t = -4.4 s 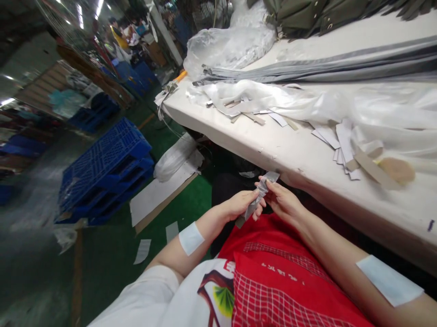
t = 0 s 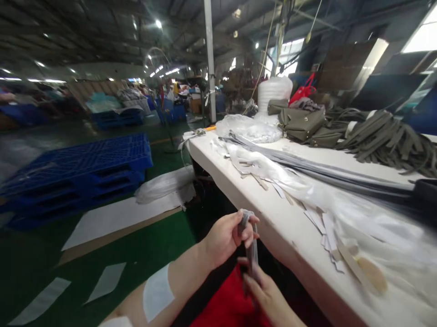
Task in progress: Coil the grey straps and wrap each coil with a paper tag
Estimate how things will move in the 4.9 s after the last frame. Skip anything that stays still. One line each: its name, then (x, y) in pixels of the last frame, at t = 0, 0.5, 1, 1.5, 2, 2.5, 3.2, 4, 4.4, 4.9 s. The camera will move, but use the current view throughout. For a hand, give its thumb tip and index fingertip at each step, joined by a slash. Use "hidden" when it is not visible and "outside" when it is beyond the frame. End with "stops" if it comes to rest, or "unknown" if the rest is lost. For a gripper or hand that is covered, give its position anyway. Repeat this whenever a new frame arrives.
grey strap: (250, 236) (271, 234) (255, 228) (265, 240) (264, 234) (251, 211) (259, 250) (277, 267) outside (279, 311)
left hand: (243, 213)/(257, 224) (260, 235)/(260, 258) (260, 226)/(265, 216) (265, 221)/(277, 253) (268, 240)/(258, 244) (247, 197)/(263, 212) (262, 227)/(267, 257) (274, 247)/(277, 242) (287, 301)/(297, 297) (282, 299)/(276, 311)
right hand: (244, 273)/(235, 265) (283, 250)/(279, 225) (262, 276)/(251, 286) (275, 256)/(263, 240) (289, 256)/(279, 262) (259, 263)/(255, 269) (278, 254)/(274, 278) (277, 274)/(273, 264) outside (313, 213)/(315, 215)

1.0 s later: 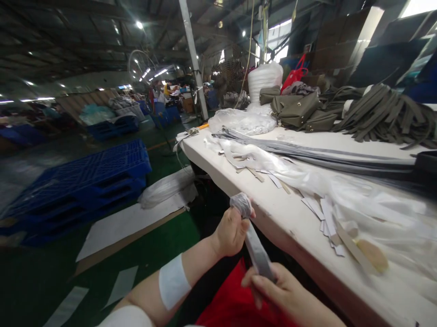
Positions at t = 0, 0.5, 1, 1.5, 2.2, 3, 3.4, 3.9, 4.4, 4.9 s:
grey strap: (247, 223) (259, 234) (257, 228) (244, 205) (254, 244) (274, 259) (282, 324) (280, 302) (273, 310) (267, 319)
white paper tag: hidden hidden hidden hidden hidden hidden hidden hidden (306, 200) (298, 218)
left hand: (249, 221)/(257, 210) (255, 215)/(269, 247) (261, 234)/(253, 238) (236, 193)/(254, 206) (253, 221)/(261, 251) (269, 240)/(273, 234) (286, 292)/(298, 287) (282, 290)/(278, 302) unknown
right hand: (257, 270)/(248, 281) (270, 249)/(258, 233) (282, 248)/(275, 254) (256, 257)/(253, 263) (274, 246)/(273, 270) (274, 266)/(271, 256) (284, 319)/(279, 318) (311, 200)/(313, 201) (321, 208)/(314, 212) (304, 226)/(304, 225)

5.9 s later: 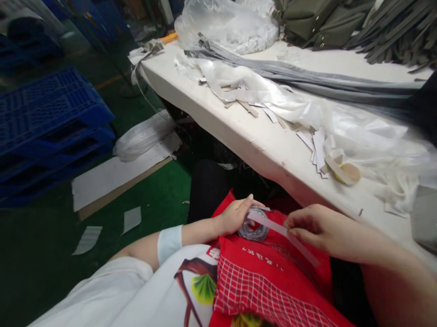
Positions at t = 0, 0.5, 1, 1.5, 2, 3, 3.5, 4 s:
grey strap: (253, 225) (254, 226) (255, 226) (258, 227) (257, 228) (259, 231) (261, 231) (264, 229)
white paper tag: (281, 232) (272, 224) (276, 229) (276, 227) (262, 214) (264, 207) (265, 210) (267, 213)
left hand: (254, 197)/(265, 210) (262, 207)/(264, 210) (257, 198)/(264, 209) (260, 205)/(267, 209) (260, 209)/(268, 213) (265, 211)/(265, 219) (267, 210)/(262, 221) (269, 214)/(268, 218)
right hand: (292, 230)/(286, 237) (278, 226)/(274, 225) (297, 229)/(305, 238) (292, 227)/(298, 236) (268, 217)/(266, 218) (263, 206)/(262, 213) (269, 200)/(265, 208) (283, 216)/(277, 218)

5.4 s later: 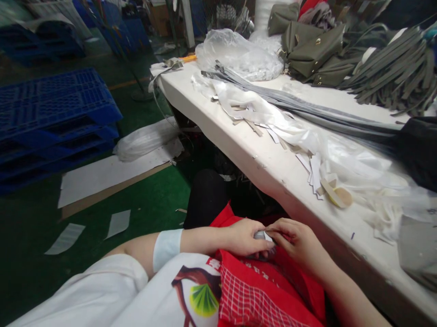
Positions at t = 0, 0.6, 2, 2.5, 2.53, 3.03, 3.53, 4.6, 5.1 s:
grey strap: (264, 243) (270, 247) (277, 217) (282, 224) (282, 225) (285, 216) (275, 211) (279, 213) (341, 209)
white paper tag: (267, 237) (274, 247) (284, 220) (289, 225) (290, 226) (285, 221) (278, 216) (280, 218) (354, 203)
left hand: (272, 245)/(272, 248) (275, 253)/(275, 258) (295, 214)/(286, 210) (302, 221)/(293, 217) (302, 221)/(293, 218) (292, 218)/(289, 213) (277, 213)/(282, 205) (279, 215)/(287, 208) unknown
right hand: (270, 233)/(266, 237) (275, 240)/(274, 246) outside outside outside (366, 257)/(356, 256) (295, 228)/(284, 231) (280, 216)/(273, 220) (333, 223)/(331, 215)

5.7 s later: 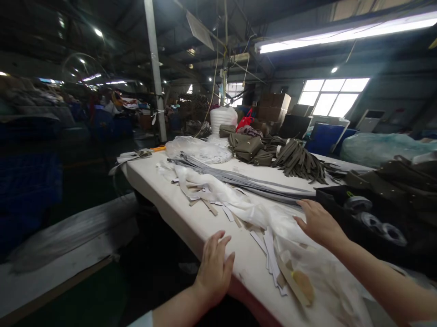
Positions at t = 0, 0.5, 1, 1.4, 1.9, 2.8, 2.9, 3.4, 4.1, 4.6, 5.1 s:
grey strap: hidden hidden hidden hidden (241, 175) (172, 216) (184, 202) outside outside outside outside
left hand: (229, 254)/(230, 239) (231, 226)/(228, 217) (232, 228)/(231, 223) (232, 228)/(231, 225) (234, 219)/(234, 221) unknown
right hand: (297, 215)/(298, 203) (282, 189)/(281, 192) (283, 185)/(284, 189) (282, 190)/(281, 190) (260, 183)/(261, 182) (223, 258)/(231, 269) (199, 241)/(201, 255) (196, 263)/(189, 270) outside outside outside

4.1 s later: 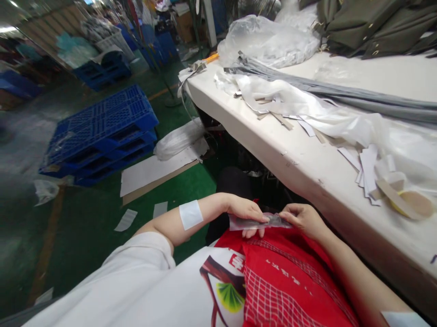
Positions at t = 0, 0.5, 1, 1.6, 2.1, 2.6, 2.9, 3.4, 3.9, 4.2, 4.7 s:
grey strap: (263, 221) (271, 217) (276, 214) (275, 180) (295, 181) (274, 178) (309, 172) (271, 171) (290, 191) (279, 172) (283, 184)
left hand: (270, 221)/(260, 239) (279, 212)/(270, 229) (278, 214)/(266, 220) (267, 149)/(275, 146) (293, 188)/(285, 207) (269, 164)/(275, 153) (291, 182)/(287, 197) (272, 157)/(279, 153) (299, 174)/(307, 192) (287, 158)/(290, 161) (281, 158)/(287, 189)
right hand: (276, 214)/(285, 223) (279, 219)/(288, 228) (284, 215)/(291, 224) (276, 215)/(270, 224) (315, 180)/(311, 177) (290, 229)/(267, 243) (322, 186)/(315, 161) (275, 219)/(261, 229) (293, 197)/(282, 185) (278, 210)/(268, 218) (295, 189)/(286, 172)

